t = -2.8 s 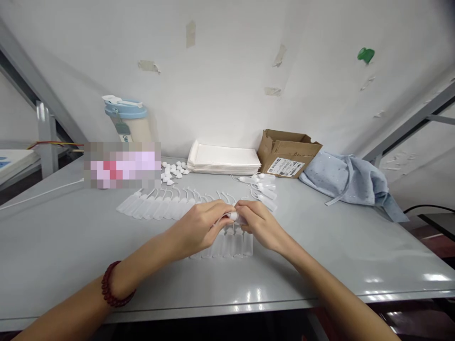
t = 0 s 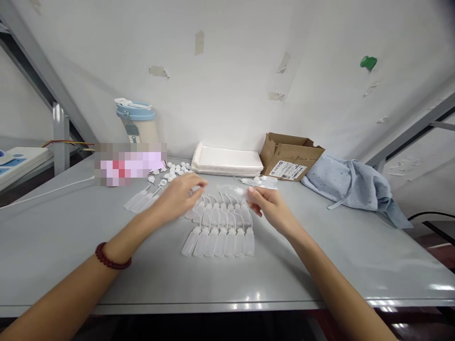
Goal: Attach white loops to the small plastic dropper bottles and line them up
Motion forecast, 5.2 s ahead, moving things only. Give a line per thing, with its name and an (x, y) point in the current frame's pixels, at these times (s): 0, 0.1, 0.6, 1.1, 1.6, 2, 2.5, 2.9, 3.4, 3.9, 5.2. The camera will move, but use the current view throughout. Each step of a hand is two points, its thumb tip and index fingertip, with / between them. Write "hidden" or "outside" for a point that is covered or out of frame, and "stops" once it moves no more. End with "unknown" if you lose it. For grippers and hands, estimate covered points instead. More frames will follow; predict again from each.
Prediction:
translucent dropper bottle with white loop: (252, 195) (262, 188) (273, 186) (273, 188) (270, 189) (270, 189) hidden hidden hidden hidden hidden
translucent dropper bottle with white loop: (250, 242) (250, 242) (250, 242) (250, 242) (250, 243) (260, 241) (253, 202) (243, 207) (244, 199) (238, 205) (232, 213)
small white nozzle cap: hidden hidden hidden (174, 179) (188, 175) (188, 176) (217, 193) (233, 209) (210, 200) hidden (229, 209)
left hand: (202, 190)/(206, 188) (182, 182)/(186, 181) (177, 182)/(175, 186) (177, 180)/(174, 181) (192, 177)/(191, 174) (194, 179)/(193, 175) (223, 195)/(219, 195) (238, 211)/(236, 211) (209, 195)/(211, 200) (219, 212)/(217, 219) (233, 206)/(232, 210)
right hand: (248, 188)/(254, 206) (257, 183)/(255, 194) (267, 184)/(266, 182) (267, 189)/(267, 190) (255, 236)/(272, 247) (262, 236)/(276, 247) (250, 204)/(258, 215) (241, 204)/(250, 191) (242, 202)/(247, 191) (235, 210)/(238, 196) (231, 219)/(230, 204)

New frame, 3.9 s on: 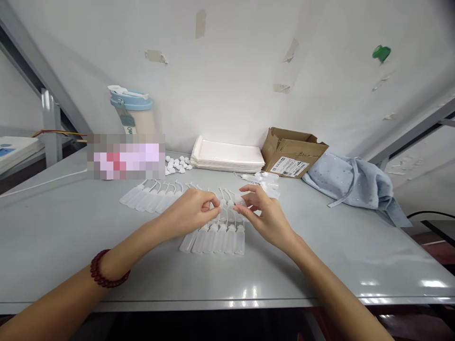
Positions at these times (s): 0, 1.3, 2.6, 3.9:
translucent dropper bottle with white loop: (240, 202) (234, 210) (234, 211) (241, 221)
small white nozzle cap: hidden (230, 205) (224, 197) (232, 206)
left hand: (219, 208)/(217, 215) (234, 203)/(233, 207) (226, 195)/(226, 202) (232, 208)/(231, 211)
right hand: (236, 207)/(239, 193) (232, 216)/(231, 201) (228, 219)/(238, 208) (241, 212)/(237, 202)

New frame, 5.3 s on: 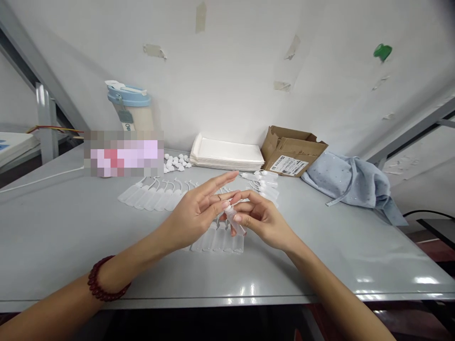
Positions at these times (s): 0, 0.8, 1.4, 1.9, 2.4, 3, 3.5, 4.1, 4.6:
translucent dropper bottle with white loop: (235, 220) (240, 216) (244, 216) (244, 218) (243, 218) (243, 217) (244, 218) (258, 192) (274, 180)
small white nozzle cap: (228, 208) (231, 209) (234, 212) (235, 215) (235, 217) (235, 215) (236, 217) (250, 185) hidden
left hand: (232, 201)/(237, 174) (233, 206)/(236, 203) (234, 212)/(241, 212) (234, 215)/(239, 218) (237, 215)/(232, 228) (238, 213)/(236, 224) (237, 219)/(235, 225) (215, 183)/(215, 165) unknown
right hand: (234, 216)/(232, 206) (239, 207)/(241, 200) (239, 196)/(239, 201) (237, 197)/(238, 203) (237, 200)/(238, 203) (239, 200)/(241, 201) (239, 201)/(241, 201) (258, 179)/(258, 180) (272, 183)/(271, 171)

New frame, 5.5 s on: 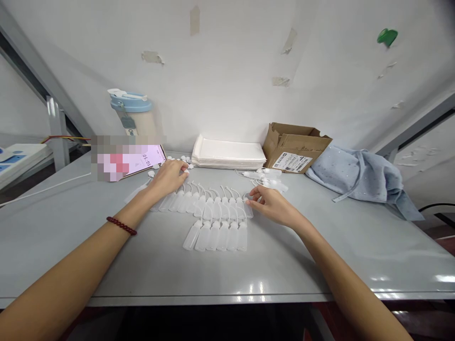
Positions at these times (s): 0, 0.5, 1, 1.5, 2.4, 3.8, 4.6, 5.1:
translucent dropper bottle with white loop: (248, 207) (249, 207) (254, 195) (243, 204) (242, 204) (243, 211) stops
small white nozzle cap: (186, 170) (197, 176) (209, 181) (230, 197) (232, 200) (232, 207) stops
left hand: (187, 172)/(189, 169) (199, 176)/(198, 172) (213, 185)/(211, 181) (233, 198)/(233, 197) (234, 203)/(239, 196) (234, 200)/(234, 209) (231, 205)/(234, 208) (232, 206)/(231, 215)
right hand: (248, 201)/(250, 199) (250, 202)/(250, 208) (251, 195)/(253, 195) (235, 204)/(241, 199) (231, 208)/(240, 202) (230, 213)/(235, 205) (231, 211)/(234, 201) (229, 213)/(231, 203)

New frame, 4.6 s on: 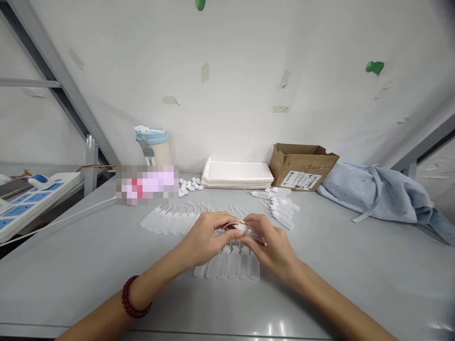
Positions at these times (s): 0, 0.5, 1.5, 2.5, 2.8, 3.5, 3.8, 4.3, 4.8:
translucent dropper bottle with white loop: (253, 234) (252, 234) (249, 234) (286, 198) (285, 200) (283, 205) (285, 216) stops
small white nozzle cap: hidden hidden hidden hidden (171, 189) (184, 187) (197, 194) (203, 198) (205, 201)
left hand: (242, 229)/(245, 232) (242, 229)/(242, 238) (243, 228)/(240, 242) (177, 196)/(174, 198) (171, 188)/(167, 187) (187, 189)/(185, 186) (199, 194)/(197, 190) (204, 197)/(202, 194) (207, 200)/(205, 196)
right hand: (241, 234)/(244, 224) (240, 237)/(241, 226) (239, 237)/(240, 228) (280, 201)/(277, 191) (281, 203)/(277, 194) (275, 206)/(275, 202) (256, 246)/(263, 242) (251, 271)/(258, 252) (252, 290)/(260, 259)

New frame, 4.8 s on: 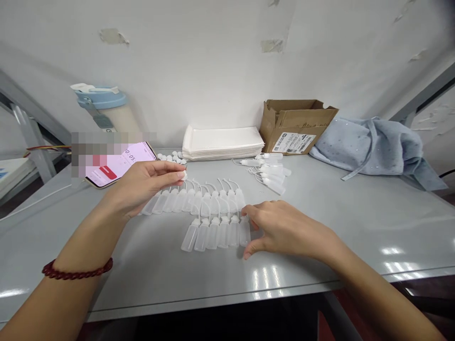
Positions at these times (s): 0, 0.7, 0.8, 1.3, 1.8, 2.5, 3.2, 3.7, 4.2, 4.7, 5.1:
translucent dropper bottle with white loop: (245, 231) (239, 208) (235, 208) (228, 205) (227, 201) (241, 197) (237, 206) (240, 205) (240, 209) (239, 205) (239, 200)
small white nozzle cap: (184, 175) (214, 183) (219, 183) (219, 181) (217, 181) (219, 187) (219, 192) (227, 201) (227, 207) (227, 204) (229, 198)
left hand: (185, 174)/(184, 170) (214, 182)/(216, 177) (219, 181)/(221, 175) (219, 179)/(221, 178) (218, 178)/(220, 178) (219, 184)/(220, 183) (218, 186)/(220, 186) (228, 200)/(228, 197) (227, 206)/(237, 210) (227, 202)/(240, 203) (225, 203)/(241, 200)
right hand: (241, 257)/(249, 226) (241, 223)/(234, 192) (237, 223)/(229, 189) (232, 219)/(219, 184) (232, 215)/(219, 180) (240, 202)/(228, 192) (228, 208)/(224, 210) (232, 200)/(230, 210) (230, 205)/(234, 217) (230, 201)/(236, 214) (233, 194)/(239, 210)

